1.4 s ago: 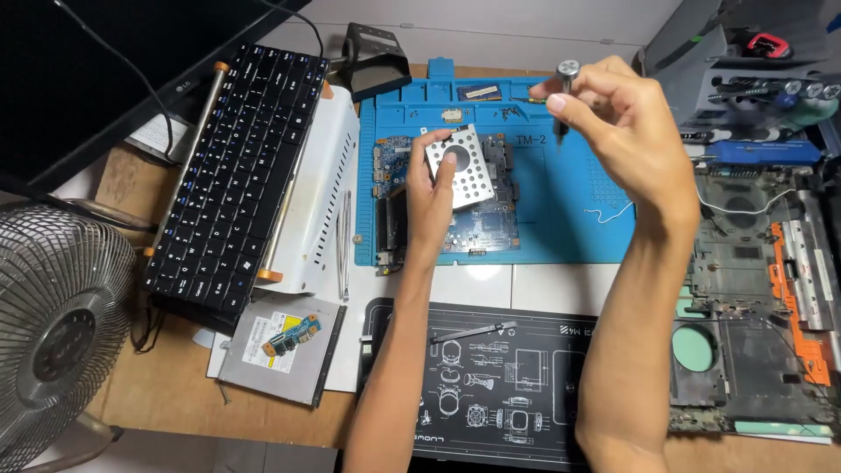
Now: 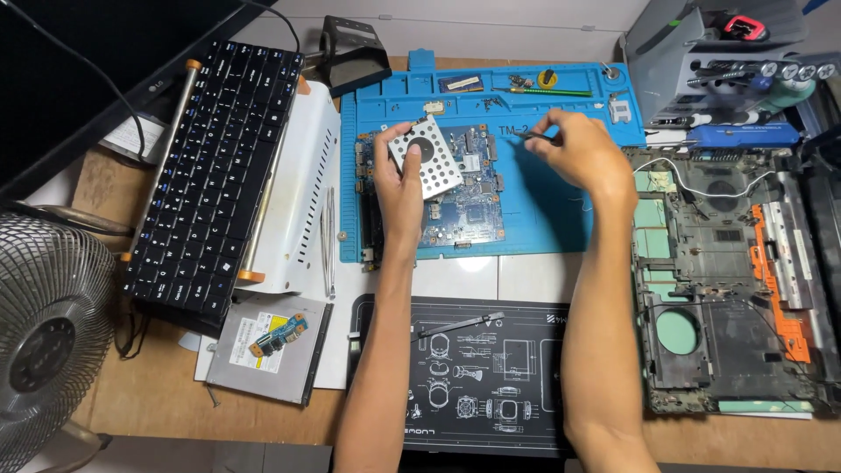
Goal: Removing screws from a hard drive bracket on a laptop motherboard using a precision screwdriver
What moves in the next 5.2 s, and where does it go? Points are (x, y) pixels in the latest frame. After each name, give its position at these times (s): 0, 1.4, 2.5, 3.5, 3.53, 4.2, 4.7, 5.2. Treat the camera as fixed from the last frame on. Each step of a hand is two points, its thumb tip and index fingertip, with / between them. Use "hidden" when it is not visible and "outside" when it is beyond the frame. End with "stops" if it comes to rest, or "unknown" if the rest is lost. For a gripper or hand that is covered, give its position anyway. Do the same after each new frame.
hard drive in perforated metal bracket: (426, 158) (422, 157) (422, 157) (441, 161) (445, 159) (464, 164) (460, 163) (444, 160)
black and silver precision screwdriver: (536, 137) (468, 98) (445, 90) (531, 157) (538, 160) (502, 192) (500, 197) (495, 192)
left hand: (410, 146)/(406, 123) (412, 148)/(407, 126) (413, 149)/(410, 127) (438, 152)/(462, 143) (444, 152)/(467, 144) (482, 162)/(490, 162) (480, 161)/(485, 160) (460, 152)/(462, 152)
right hand: (534, 147)/(534, 141) (465, 110)/(461, 112) (459, 109)/(468, 112) (503, 154)/(503, 150) (507, 156)/(507, 152) (489, 170)/(491, 170) (487, 168)/(488, 165) (475, 173)/(487, 154)

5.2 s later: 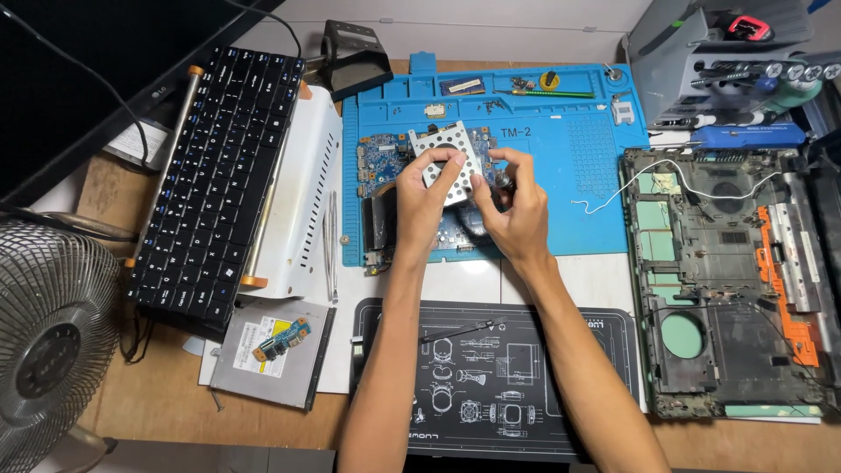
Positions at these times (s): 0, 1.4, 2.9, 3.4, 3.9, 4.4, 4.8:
hard drive in perforated metal bracket: (447, 163) (421, 156) (427, 156) (433, 148) (420, 169) (409, 161) (403, 152)
black and silver precision screwdriver: (498, 194) (478, 182) (498, 171) (498, 168) (507, 168) (500, 166) (497, 163)
left hand: (462, 155)/(464, 155) (427, 144)/(434, 153) (429, 166)/(398, 144) (443, 162)/(404, 113) (414, 148)/(409, 142) (381, 144)/(389, 133) (404, 150)/(385, 132)
right hand: (478, 176)/(490, 157) (465, 179)/(465, 161) (483, 172)/(488, 149) (487, 169)/(492, 146) (495, 169)/(504, 147) (489, 169)/(497, 150) (488, 169)/(497, 149)

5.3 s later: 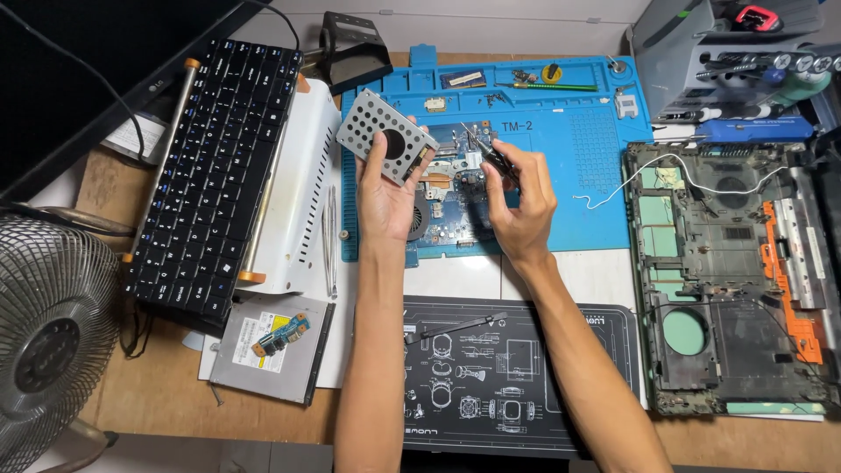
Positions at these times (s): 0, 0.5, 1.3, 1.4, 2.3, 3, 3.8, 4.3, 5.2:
hard drive in perforated metal bracket: (386, 138) (389, 136) (405, 130) (408, 131) (426, 138) stops
black and silver precision screwdriver: (494, 156) (490, 160) (480, 180) (480, 180) (471, 182) stops
left hand: (377, 135)/(373, 123) (402, 142)/(375, 118) (422, 143)/(407, 126) (423, 144)/(413, 127) (433, 150)/(431, 117) stops
right hand: (485, 162)/(494, 143) (480, 164)/(488, 145) (470, 170)/(465, 156) (468, 170)/(465, 156) (459, 184)/(475, 171) (463, 178)/(469, 184) (460, 186)/(476, 177) (459, 185)/(476, 175) (457, 180)/(466, 178)

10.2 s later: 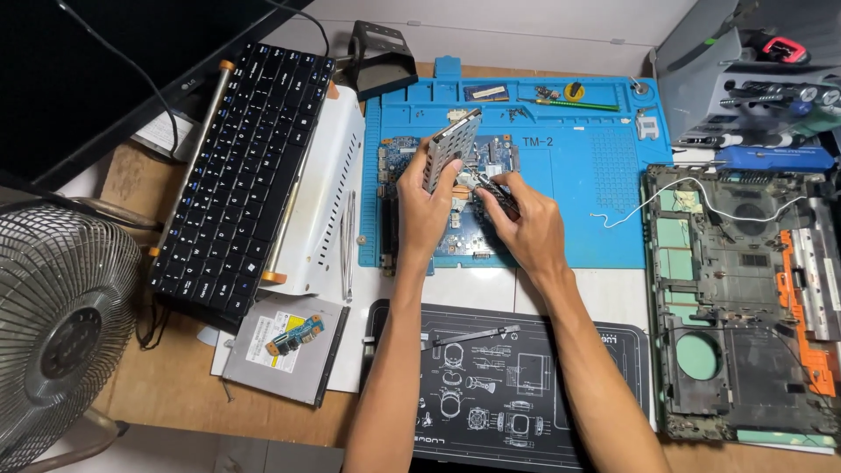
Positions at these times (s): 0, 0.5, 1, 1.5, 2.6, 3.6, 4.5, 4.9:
hard drive in perforated metal bracket: (452, 148) (453, 147) (452, 150) (453, 150) (457, 149) (437, 149) (433, 158) (434, 156)
left hand: (457, 159)/(453, 132) (456, 161)/(451, 132) (455, 163)/(451, 133) (458, 162)/(456, 133) (462, 162)/(457, 132) (446, 164)/(437, 134) (442, 167)/(431, 142) (441, 169)/(431, 143)

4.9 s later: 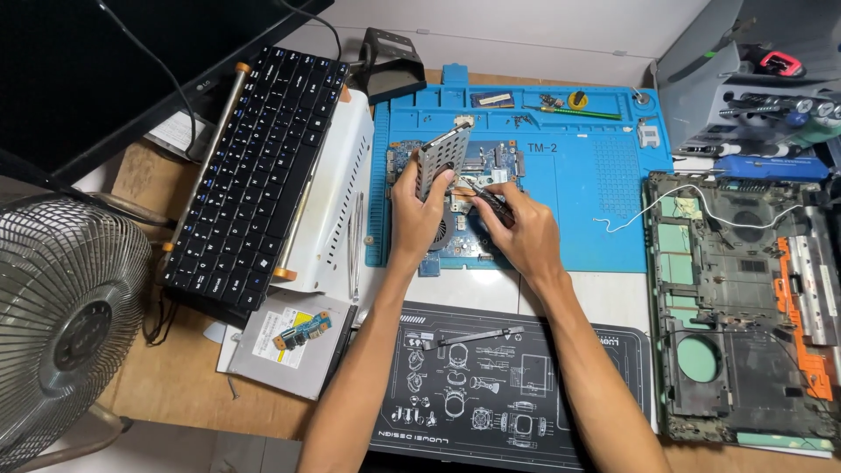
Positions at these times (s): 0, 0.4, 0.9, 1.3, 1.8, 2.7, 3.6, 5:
hard drive in perforated metal bracket: (443, 159) (442, 162) (443, 162) (443, 162) (443, 161) (443, 162) (443, 161) (416, 153)
black and silver precision screwdriver: (491, 201) (491, 202) (490, 202) (491, 204) (491, 203) (491, 203) (492, 204) (512, 186)
left hand: (450, 171)/(441, 146) (451, 172)/(443, 148) (450, 173)/(441, 148) (449, 173)/(440, 147) (450, 172)/(439, 147) (450, 173)/(440, 148) (451, 173)/(440, 147) (432, 165)/(412, 139)
right hand: (475, 202)/(486, 192) (476, 203)/(486, 195) (474, 203)/(486, 196) (474, 203)/(484, 196) (475, 203)/(484, 197) (475, 203)/(485, 196) (474, 203)/(483, 197) (502, 186)/(509, 176)

